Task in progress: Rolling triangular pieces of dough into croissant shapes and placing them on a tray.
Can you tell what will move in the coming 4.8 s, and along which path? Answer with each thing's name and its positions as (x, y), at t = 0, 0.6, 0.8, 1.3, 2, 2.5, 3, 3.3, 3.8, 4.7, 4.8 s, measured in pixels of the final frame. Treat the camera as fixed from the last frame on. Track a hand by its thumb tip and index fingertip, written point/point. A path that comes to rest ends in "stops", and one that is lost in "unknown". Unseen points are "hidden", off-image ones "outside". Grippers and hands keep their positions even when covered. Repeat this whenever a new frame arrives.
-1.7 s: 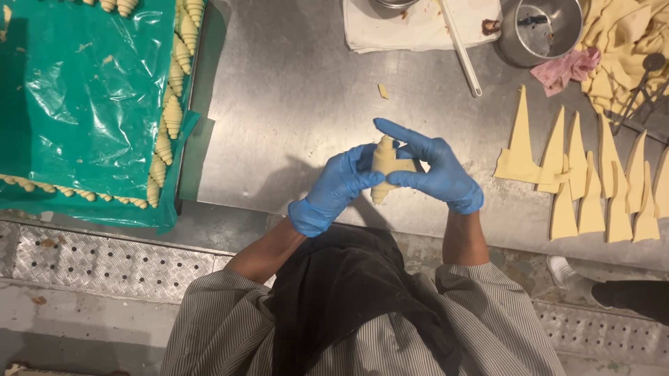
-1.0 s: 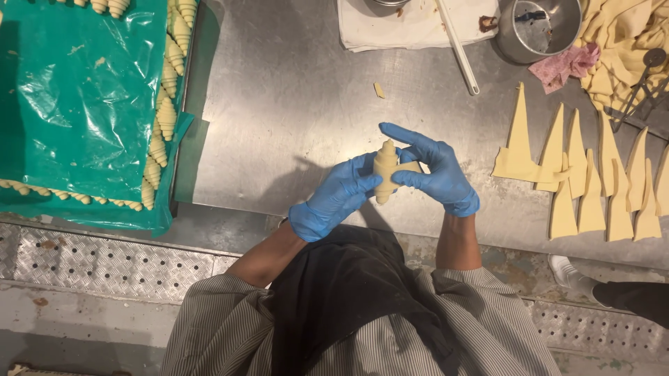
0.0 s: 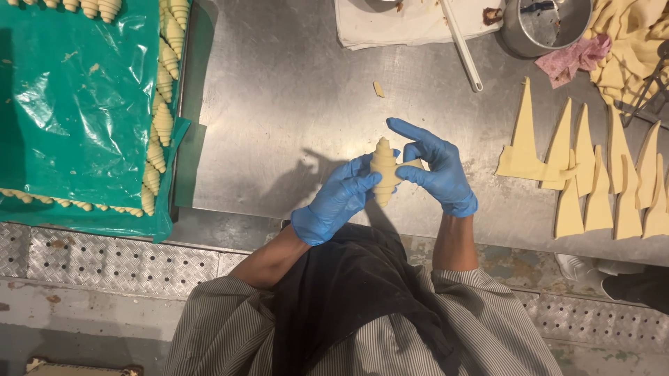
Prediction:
left hand: (376, 177)/(386, 154) (378, 180)/(389, 154) (378, 179)/(389, 155) (380, 180)/(389, 154) (382, 180)/(394, 153) (383, 180)/(394, 154) (381, 176)/(390, 154) (381, 175)/(388, 152) (381, 176)/(387, 151) (369, 177)/(376, 151) (363, 177)/(371, 149)
right hand: (393, 177)/(392, 126) (394, 176)/(396, 127) (396, 179)/(396, 129) (398, 179)/(401, 128) (401, 179)/(408, 129) (404, 177)/(413, 127) (399, 173)/(409, 127) (398, 173)/(407, 127) (399, 169)/(410, 124) (387, 157)/(396, 117) (378, 155)/(386, 114)

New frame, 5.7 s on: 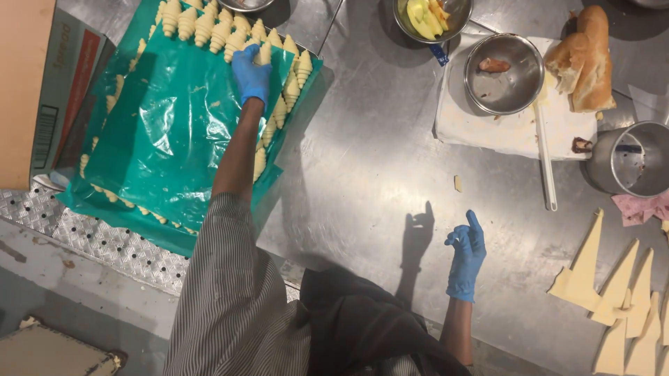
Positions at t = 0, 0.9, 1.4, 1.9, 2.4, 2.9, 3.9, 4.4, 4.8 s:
rolled dough croissant: (263, 54) hidden hidden hidden (281, 70) stops
croissant dough triangle: (580, 295) (580, 295) (598, 329) (610, 282) (409, 232) (388, 255) (378, 242) (389, 220) (390, 214)
left hand: (269, 63)/(255, 46) (307, 73)/(304, 71) (426, 221)/(429, 222) (440, 269)/(443, 265) (386, 237)/(398, 238) (375, 267)/(380, 258) (382, 304)/(381, 264) (384, 306)/(385, 264) (388, 307)/(390, 263)
right hand: (460, 230)/(469, 213) (541, 339)/(545, 340) (563, 305)/(551, 303) (599, 288)/(597, 276) (412, 248)/(409, 243) (388, 237)/(374, 236) (382, 210)/(374, 210) (409, 145)/(399, 148) (415, 117)/(405, 122)

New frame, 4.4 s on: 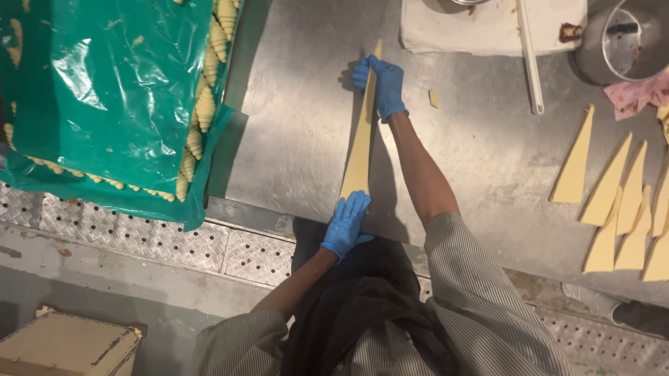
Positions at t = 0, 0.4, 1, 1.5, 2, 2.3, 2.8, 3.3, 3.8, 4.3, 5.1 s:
croissant dough triangle: (361, 148) (363, 142) (359, 154) (357, 159) (357, 156) (357, 152) (358, 137) (358, 151) (355, 158) (356, 158) (385, 160)
left hand: (373, 238)/(366, 196) (376, 239)/(371, 195) (350, 235)/(330, 186) (347, 260)/(346, 217) (354, 253)/(349, 207) (355, 251)/(349, 200) (360, 233)/(351, 183) (357, 200)/(351, 163) (348, 178)/(349, 168) (350, 179)/(355, 163) (372, 160)/(378, 147)
right hand: (371, 56)/(361, 62) (375, 20)/(365, 29) (363, 208)/(380, 182) (344, 246)/(352, 219) (344, 236)/(354, 208) (347, 227)/(354, 200) (349, 209)/(355, 181) (355, 187)/(358, 171) (355, 184)/(357, 171) (356, 180)/(359, 165) (386, 173)/(395, 118)

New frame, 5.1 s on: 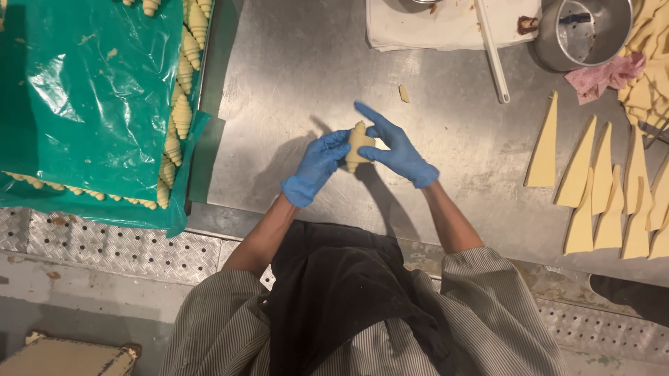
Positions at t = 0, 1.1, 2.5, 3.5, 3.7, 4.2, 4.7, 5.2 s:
croissant dough triangle: (359, 145) (399, 183) (402, 193) (403, 188) (405, 188) (395, 184) (386, 176) (349, 157)
left hand: (347, 147)/(352, 135) (387, 191)/(397, 170) (394, 201)/(404, 173) (397, 199)/(405, 166) (396, 197)/(403, 167) (394, 197)/(399, 162) (384, 191)/(385, 156) (345, 163)/(344, 138)
right hand: (359, 155)/(363, 102) (405, 200)/(402, 144) (410, 194)/(413, 145) (413, 190)/(420, 143) (414, 187)/(421, 142) (407, 182)/(416, 137) (397, 174)/(407, 130) (361, 145)/(378, 103)

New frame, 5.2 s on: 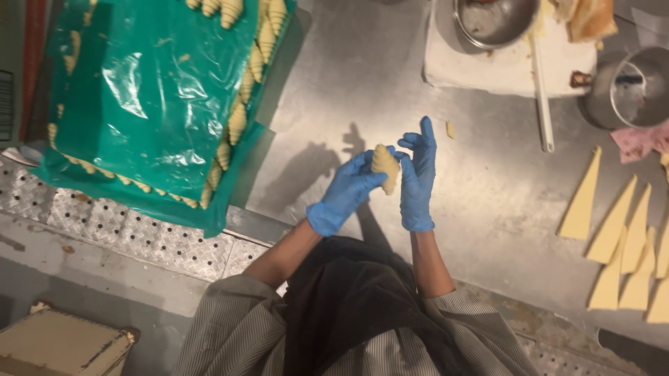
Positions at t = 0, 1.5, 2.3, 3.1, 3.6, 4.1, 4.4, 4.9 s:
croissant dough triangle: (385, 168) (94, 22) (113, 16) hidden hidden hidden hidden hidden
croissant dough triangle: (582, 204) (582, 204) (582, 204) (582, 204) (634, 255) (598, 256) (521, 255) (491, 243)
croissant dough triangle: hidden hidden hidden hidden hidden (506, 234) (455, 231) (447, 229)
left hand: (379, 173)/(380, 150) (113, 17)/(88, 13) (126, 23)/(100, 16) (223, 48)/(214, 27) (447, 231)/(452, 218) (529, 238)/(526, 223) (480, 239)/(476, 225) (457, 235)/(448, 231)
right hand: (402, 157)/(424, 121) (427, 161)/(431, 146) (431, 162)/(432, 149) (537, 275)/(534, 279) (597, 265)/(594, 268) (534, 239)/(547, 236) (479, 248)/(485, 226) (465, 241)/(467, 227)

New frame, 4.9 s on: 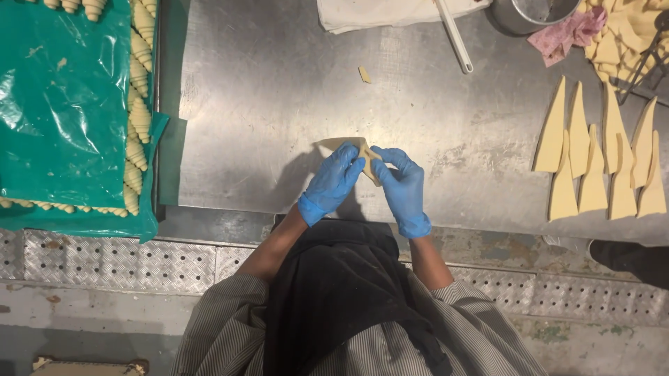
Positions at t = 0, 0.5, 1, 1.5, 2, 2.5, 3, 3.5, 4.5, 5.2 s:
croissant dough triangle: (353, 149) (342, 155) (311, 166) (301, 161) (299, 151) (299, 139) (295, 110) (299, 112) (305, 130) (306, 126)
croissant dough triangle: (370, 163) (502, 130) (487, 133) stops
left hand: (362, 162)/(356, 161) (306, 159)/(310, 150) (295, 165)/(299, 152) (288, 184)/(287, 173) (329, 210)/(311, 182) (335, 201)/(313, 170) (337, 200)/(315, 169) (333, 196)/(313, 162) (320, 212)/(290, 170) (318, 215)/(310, 177)
right hand: (375, 165)/(374, 152) (548, 144)/(544, 131) (445, 149)/(448, 152) (304, 123)/(291, 128) (293, 122)/(288, 126) (289, 83)/(282, 90) (277, 3)/(270, 15) (296, 3)/(290, 7) (315, 194)/(334, 165) (312, 203)/(315, 176)

